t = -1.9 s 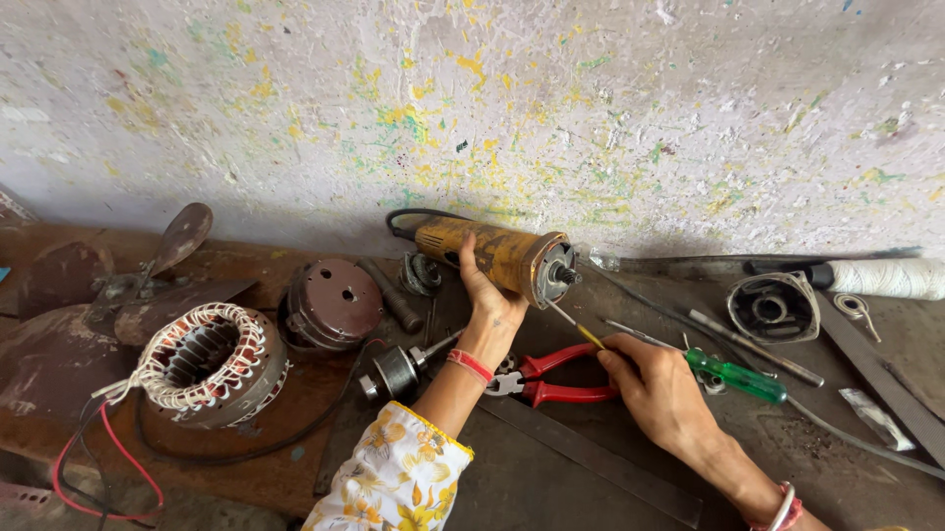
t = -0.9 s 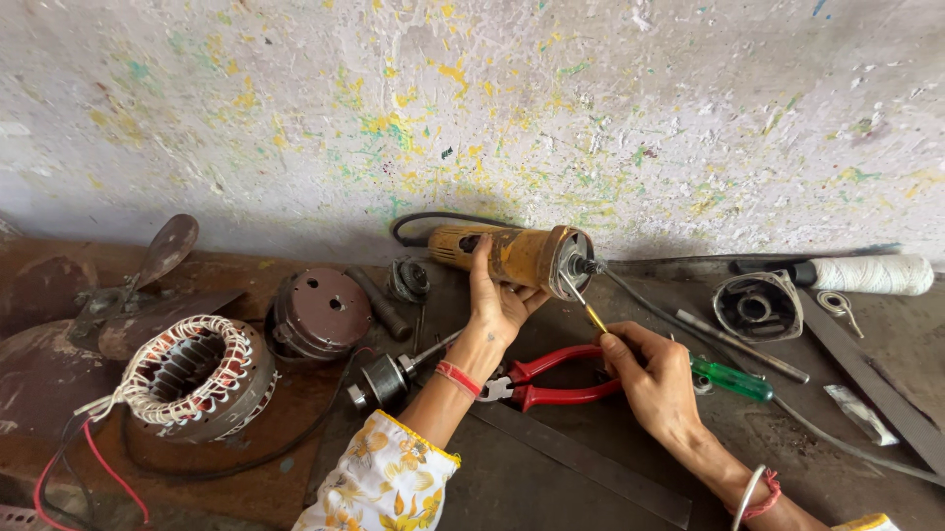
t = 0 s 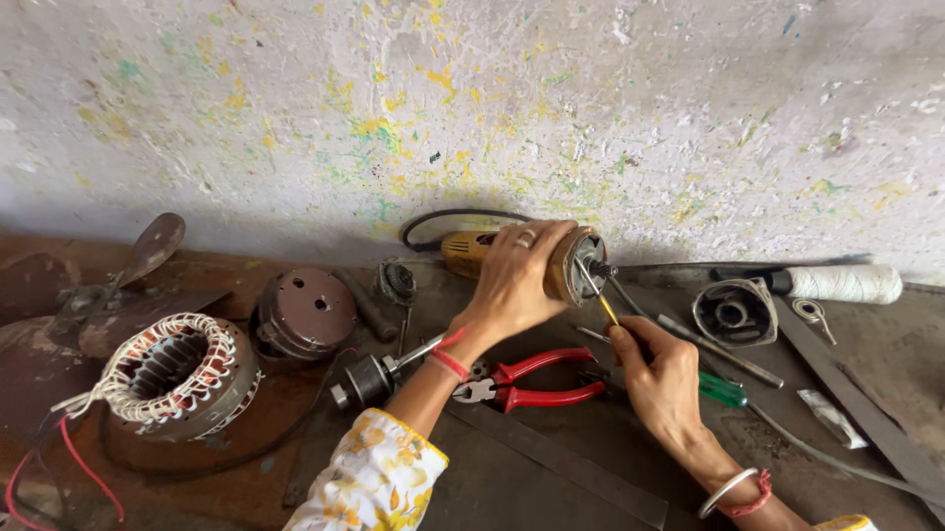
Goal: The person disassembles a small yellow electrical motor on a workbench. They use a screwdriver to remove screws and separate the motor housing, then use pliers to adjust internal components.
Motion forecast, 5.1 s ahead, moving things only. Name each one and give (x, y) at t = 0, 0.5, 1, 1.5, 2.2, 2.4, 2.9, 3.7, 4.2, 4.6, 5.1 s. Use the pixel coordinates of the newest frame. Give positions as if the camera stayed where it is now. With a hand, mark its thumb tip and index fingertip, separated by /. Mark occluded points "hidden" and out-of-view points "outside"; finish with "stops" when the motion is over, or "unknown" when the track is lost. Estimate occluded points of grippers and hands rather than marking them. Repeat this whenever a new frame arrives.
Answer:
yellow electric motor (angle grinder body): (529, 261) (523, 248) (521, 250) (514, 250) (499, 256) (498, 256) (504, 257) stops
yellow-handled screwdriver: (622, 333) (587, 331) (574, 335) (563, 337) (615, 323) (627, 317) (645, 326) (670, 308) (671, 302) (653, 312) (611, 311)
left hand: (572, 304)/(569, 222) (573, 264)/(540, 212) (571, 261)/(534, 214) (551, 259)/(513, 218) (533, 253)/(493, 225) (537, 253)/(495, 225) (539, 256)/(499, 225) (548, 262)/(512, 229) (548, 262)/(517, 230) (548, 264)/(517, 231) (554, 262)/(509, 229)
right hand: (618, 328)/(615, 320) (582, 321)/(567, 330) (569, 324)/(560, 343) (556, 329)/(548, 344) (607, 324)/(604, 320) (619, 315)/(620, 315) (632, 328)/(632, 323) (629, 303)/(634, 306) (633, 306)/(641, 295) (631, 312)/(631, 301) (583, 313)/(602, 319)

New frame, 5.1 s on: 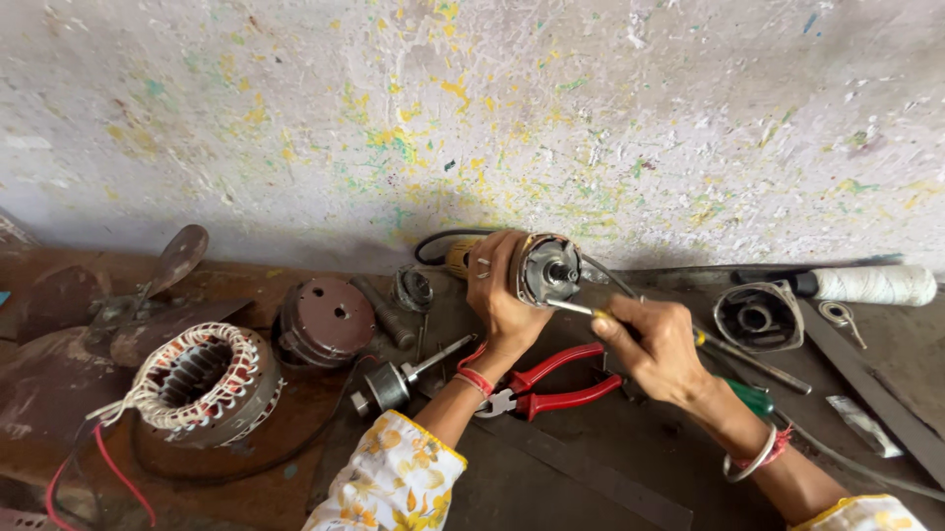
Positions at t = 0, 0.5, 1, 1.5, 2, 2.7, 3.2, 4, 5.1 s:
yellow-handled screwdriver: (623, 319) (681, 315) (698, 290) (643, 306) (609, 327) (627, 325) (690, 303) (667, 326) (677, 339)
right hand: (595, 321)/(614, 326) (648, 298)/(652, 295) (647, 288)/(663, 288) (609, 305)/(626, 298) (580, 315)/(603, 331) (594, 320)/(612, 324) (637, 297)/(664, 308) (620, 308)/(640, 316) (619, 319)/(656, 340)

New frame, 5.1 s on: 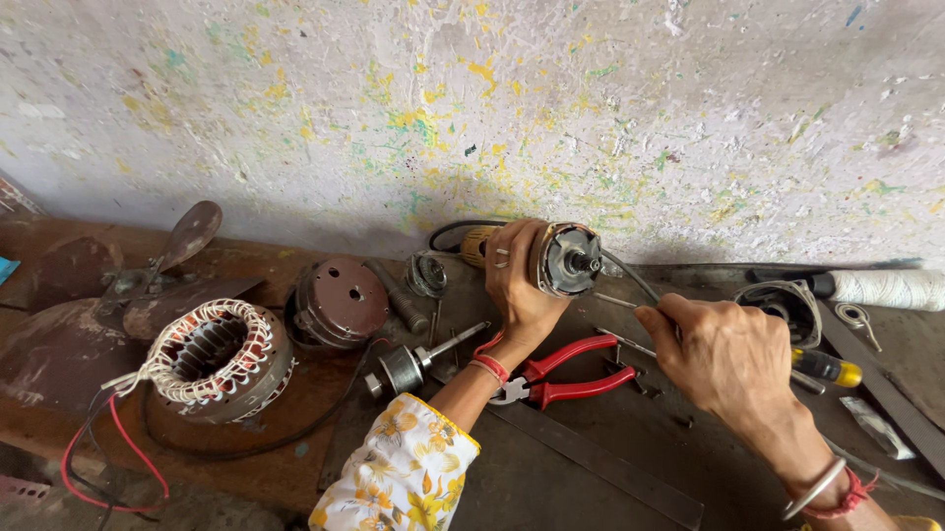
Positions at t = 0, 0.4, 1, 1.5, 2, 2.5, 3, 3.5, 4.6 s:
yellow-handled screwdriver: (716, 332) (684, 331) (648, 321) (657, 318) (680, 345) (728, 360) stops
left hand: (574, 257)/(540, 223) (578, 257)/(540, 221) (567, 244)/(528, 218) (574, 253)/(544, 222) (581, 259)/(549, 226) (588, 271)/(556, 226) (588, 273)/(561, 226) (584, 269)/(564, 228) (590, 283)/(581, 232)
right hand: (642, 312)/(677, 335) (628, 302)/(649, 327) (609, 293)/(616, 309) (617, 308)/(643, 323) (611, 338)/(648, 330) (566, 315)/(634, 205) (578, 312)/(642, 208) (600, 302)/(625, 213) (612, 310)/(653, 215)

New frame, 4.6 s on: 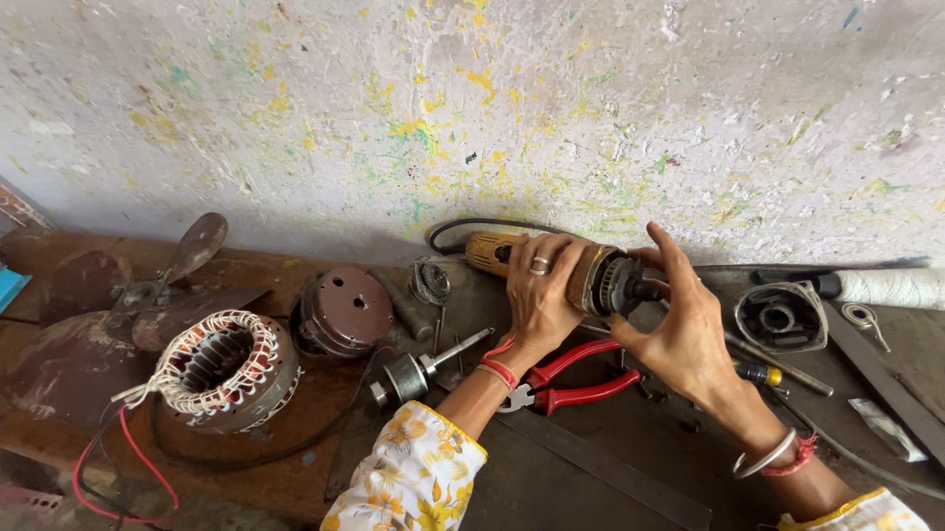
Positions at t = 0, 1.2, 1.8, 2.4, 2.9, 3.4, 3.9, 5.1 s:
yellow electric motor (angle grinder body): (551, 268) (552, 272) (543, 266) (544, 267) (541, 268) (532, 261) (532, 263) (524, 256)
yellow-handled screwdriver: (743, 369) (743, 369) (743, 369) (743, 369) (743, 369) (690, 348) (709, 331) (692, 330)
left hand: (593, 291)/(583, 240) (599, 292)/(591, 245) (585, 270)/(554, 234) (593, 292)/(575, 240) (594, 293)/(578, 241) (572, 264)/(544, 232) (576, 265)/(542, 231) (567, 259)/(523, 225)
right hand: (616, 318)/(655, 222) (636, 314)/(680, 223) (612, 332)/(614, 308) (597, 336)/(648, 249) (604, 328)/(639, 245) (662, 348)/(660, 335) (680, 331)/(677, 313) (656, 328)/(657, 318)

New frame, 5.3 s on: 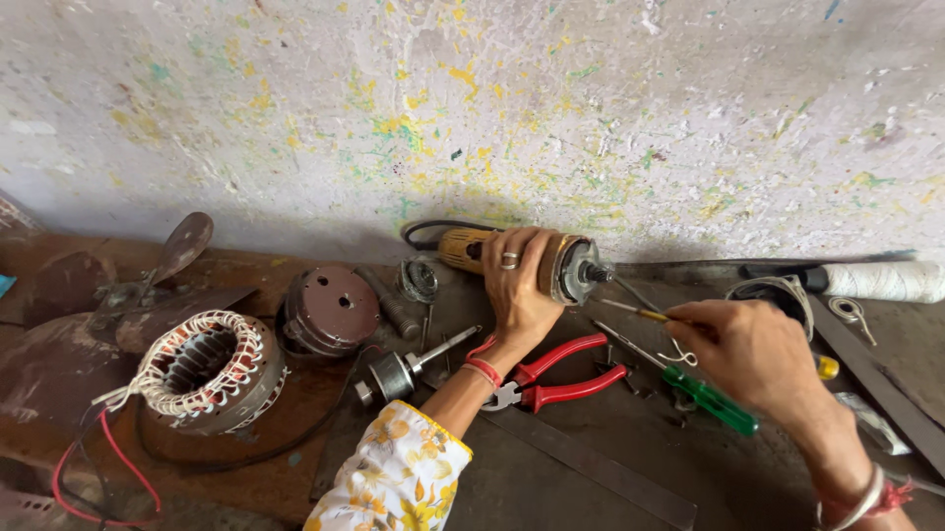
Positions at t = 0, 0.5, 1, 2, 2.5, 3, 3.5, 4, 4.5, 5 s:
yellow electric motor (angle grinder body): (524, 260) (527, 264) (525, 261) (508, 287) (508, 277) stops
yellow-handled screwdriver: (706, 330) (700, 314) (693, 321) (702, 325) (694, 319) (692, 330) (696, 317) (685, 297) (705, 318) (694, 266)
left hand: (571, 271)/(547, 230) (589, 290)/(578, 238) (571, 285)/(577, 238) (536, 343)/(562, 274) (550, 321)/(567, 257) (577, 335)/(574, 260) (585, 339)/(574, 257) (586, 322)/(579, 256) (582, 324)/(579, 260) (573, 336)/(578, 256)
right hand: (670, 327)/(675, 314) (680, 303)/(675, 282) (667, 310)/(663, 291) (667, 310)/(666, 294) (667, 308)/(664, 292) (662, 329)/(657, 315) (677, 310)/(672, 325) (659, 298)/(660, 307) (669, 311)/(662, 307) (718, 281)/(693, 247)

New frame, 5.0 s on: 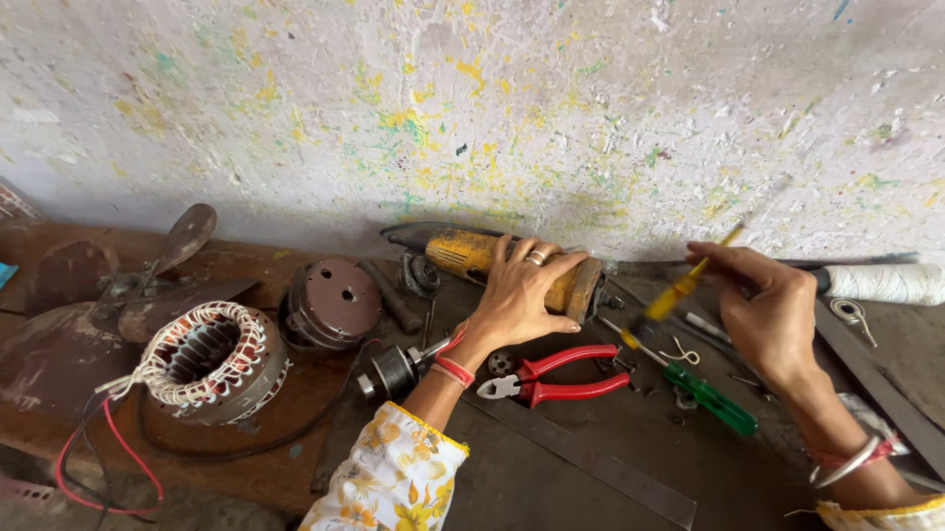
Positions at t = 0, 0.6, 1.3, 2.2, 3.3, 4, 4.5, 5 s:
yellow-handled screwdriver: (703, 265) (765, 252) (670, 176) (627, 200) (669, 195) (690, 198) (688, 223) (620, 163)
right hand: (724, 282)/(700, 247) (711, 252)/(692, 248) (642, 197)/(631, 211) (612, 241)/(600, 259) (646, 215)/(629, 224) (658, 218)/(641, 222) (657, 231)/(650, 237) (603, 206)/(601, 213)

